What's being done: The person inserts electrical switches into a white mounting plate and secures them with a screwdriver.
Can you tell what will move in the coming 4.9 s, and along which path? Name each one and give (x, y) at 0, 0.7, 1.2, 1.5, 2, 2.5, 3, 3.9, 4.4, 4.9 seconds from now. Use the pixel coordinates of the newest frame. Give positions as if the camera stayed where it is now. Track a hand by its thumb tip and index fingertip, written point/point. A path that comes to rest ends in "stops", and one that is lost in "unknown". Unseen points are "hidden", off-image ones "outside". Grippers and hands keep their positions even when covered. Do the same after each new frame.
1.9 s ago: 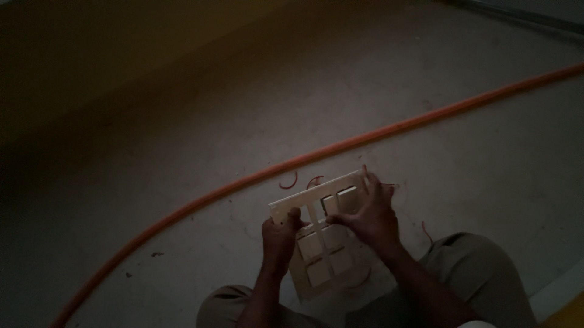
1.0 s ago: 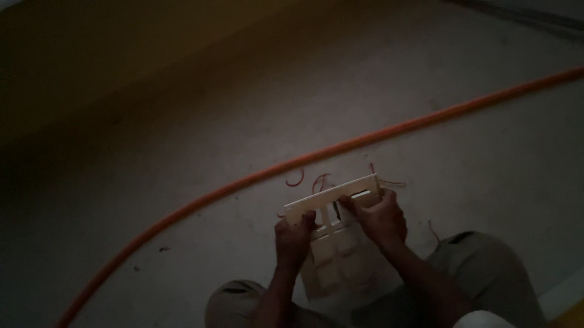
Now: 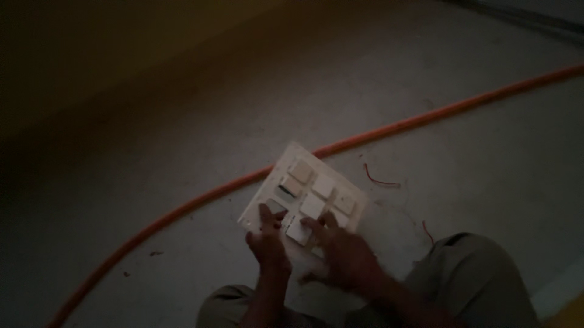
white switch mounting plate: (306, 205) (347, 187) (396, 176) (395, 178) (396, 196) (359, 197) (333, 226) (373, 217) (356, 227) (346, 233)
yellow screwdriver: hidden (409, 207) (459, 204) (460, 208) (459, 238) (426, 214) (397, 216) (424, 190) (409, 196) (394, 206)
left hand: (262, 208)/(278, 216) (284, 215)/(289, 218) (376, 297)/(372, 291) (373, 267)/(375, 253) (387, 274)/(390, 264) (327, 245)/(328, 234) (297, 214)/(280, 218) (303, 234)/(294, 236) (290, 221)/(285, 221) (310, 227)/(296, 222)
right hand: (305, 275)/(308, 222) (385, 187)/(379, 198) (445, 180)/(432, 187) (448, 182)/(425, 183) (452, 212)/(433, 214) (407, 188)/(393, 205) (375, 217)/(390, 218) (409, 170)/(414, 195) (394, 184)/(398, 207) (384, 214)/(389, 215)

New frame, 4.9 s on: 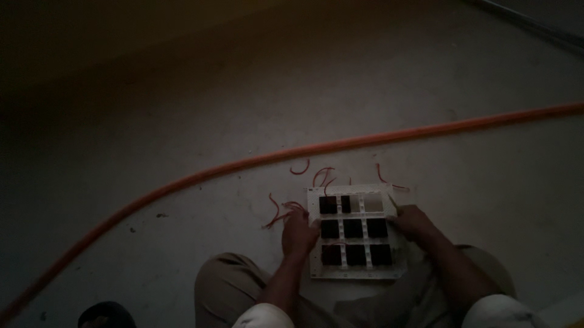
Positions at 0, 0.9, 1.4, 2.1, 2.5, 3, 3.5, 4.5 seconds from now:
white switch mounting plate: (353, 231) (353, 234) (352, 235) (356, 246) (361, 239) (358, 247) stops
yellow screwdriver: (401, 213) (375, 213) (372, 213) (394, 202) (361, 177) (397, 207) (362, 213) (363, 205)
short red wire piece: (350, 182) (350, 182) (350, 182) (350, 182) (342, 183) (379, 220) (366, 231) hidden
left hand: (320, 221)/(306, 213) (323, 206)/(324, 213) (336, 215)/(332, 222) (334, 211)/(331, 213) (329, 203)/(336, 211) (333, 208)/(335, 203) (332, 221)/(341, 210) (344, 213)/(350, 218)
right hand: (391, 219)/(396, 221) (381, 222)/(373, 207) (383, 225)/(372, 210) (390, 214)/(392, 209) (350, 184)/(362, 181) (384, 218)/(388, 216) (356, 225)/(355, 220) (357, 212)/(356, 208)

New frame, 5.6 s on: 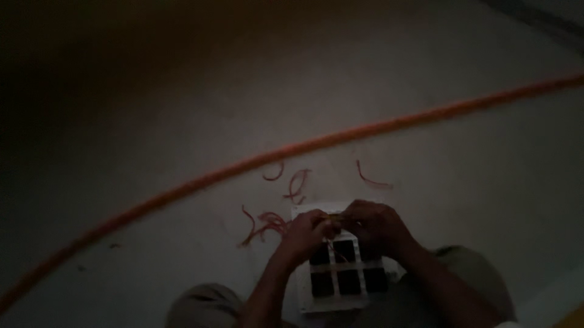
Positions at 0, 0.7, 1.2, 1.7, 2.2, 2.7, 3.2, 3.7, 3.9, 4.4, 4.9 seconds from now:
yellow screwdriver: (347, 219) (341, 227) (338, 224) (347, 212) (349, 217) (338, 221) (350, 214) (337, 231) (334, 231) (353, 209) (342, 221)
right hand: (344, 226)/(345, 221) (341, 235)/(346, 228) (339, 233)/(343, 229) (336, 222)/(339, 230) (341, 215)/(340, 231) (337, 227)/(328, 213) (337, 222)/(336, 231) (337, 233)/(338, 226) (339, 234)/(336, 221) (338, 216)/(342, 231) (342, 223)/(337, 217)

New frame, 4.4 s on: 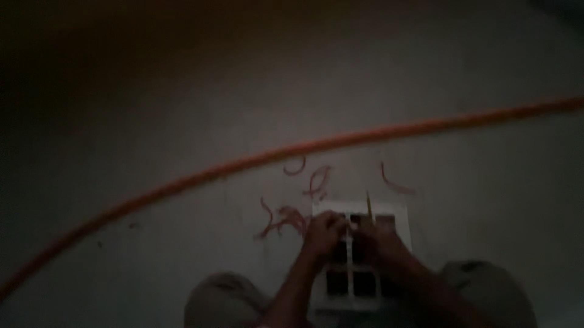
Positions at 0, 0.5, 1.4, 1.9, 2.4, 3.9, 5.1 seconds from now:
yellow screwdriver: (371, 219) (360, 229) (364, 242) (378, 225) (369, 230) (371, 235) (370, 230)
left hand: (344, 224)/(343, 229) (345, 222)/(345, 229) (349, 226)/(351, 237) (350, 226)/(349, 231) (347, 221)/(349, 226) (338, 223)/(318, 216) (334, 218)/(324, 215)
right hand: (355, 224)/(359, 239) (360, 231)/(356, 225) (365, 238)/(358, 227) (358, 231)/(358, 237) (360, 228)/(361, 226) (366, 251)/(368, 248) (362, 246)/(363, 243)

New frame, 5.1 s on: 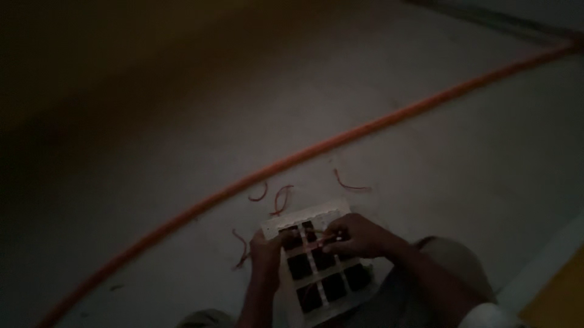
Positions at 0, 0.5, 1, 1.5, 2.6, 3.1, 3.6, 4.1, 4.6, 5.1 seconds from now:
white switch mounting plate: (322, 261) (323, 261) (323, 258) (329, 262) (310, 263) (311, 268) (315, 266) (318, 266) stops
short red wire piece: (315, 245) (320, 240) (317, 244) (326, 254) (317, 242) (318, 249) (326, 254) (327, 250) stops
left hand: (294, 231)/(286, 229) (293, 232)/(286, 228) (295, 232)/(285, 230) (300, 230)/(285, 229) (288, 226)/(290, 230) (287, 225)/(290, 228) (296, 227)/(294, 235) (298, 222)/(295, 230) (298, 222)/(298, 228) (299, 221)/(294, 226)
right hand: (325, 251)/(328, 247) (321, 237)/(320, 237) (319, 246)/(322, 241) (329, 248)/(331, 243) (327, 236)/(336, 226) (331, 237)/(336, 227) (307, 242)/(315, 235) (320, 235)/(329, 232) (321, 237)/(326, 232) (316, 233)/(322, 224)

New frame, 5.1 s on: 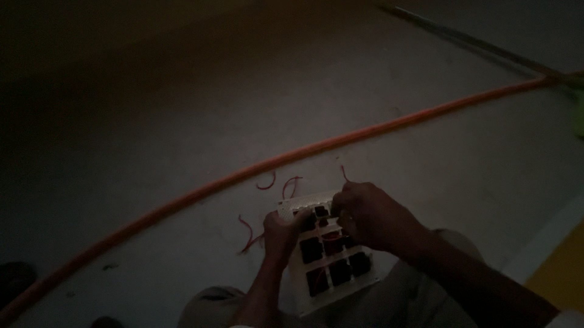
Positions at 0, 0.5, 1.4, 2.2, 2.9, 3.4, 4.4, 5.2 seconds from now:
yellow screwdriver: (341, 218) (360, 230) (361, 221) (328, 218) (337, 215) (321, 224) (320, 226) (312, 230)
short red wire piece: (332, 239) (335, 242) (325, 223) (324, 225) (327, 218) hidden hidden hidden
left hand: (310, 210)/(303, 216) (310, 211)/(303, 218) (309, 211)/(305, 216) (304, 212)/(303, 214) (313, 217)/(305, 210) (298, 205)/(300, 213) (295, 210)/(294, 215) (293, 214)/(292, 220)
right hand: (330, 220)/(335, 212) (364, 237)/(368, 231) (337, 218)/(328, 224) (326, 226)/(325, 226) (334, 221)/(334, 217) (332, 225)/(332, 223) (327, 233)/(330, 228) (319, 236)/(318, 229)

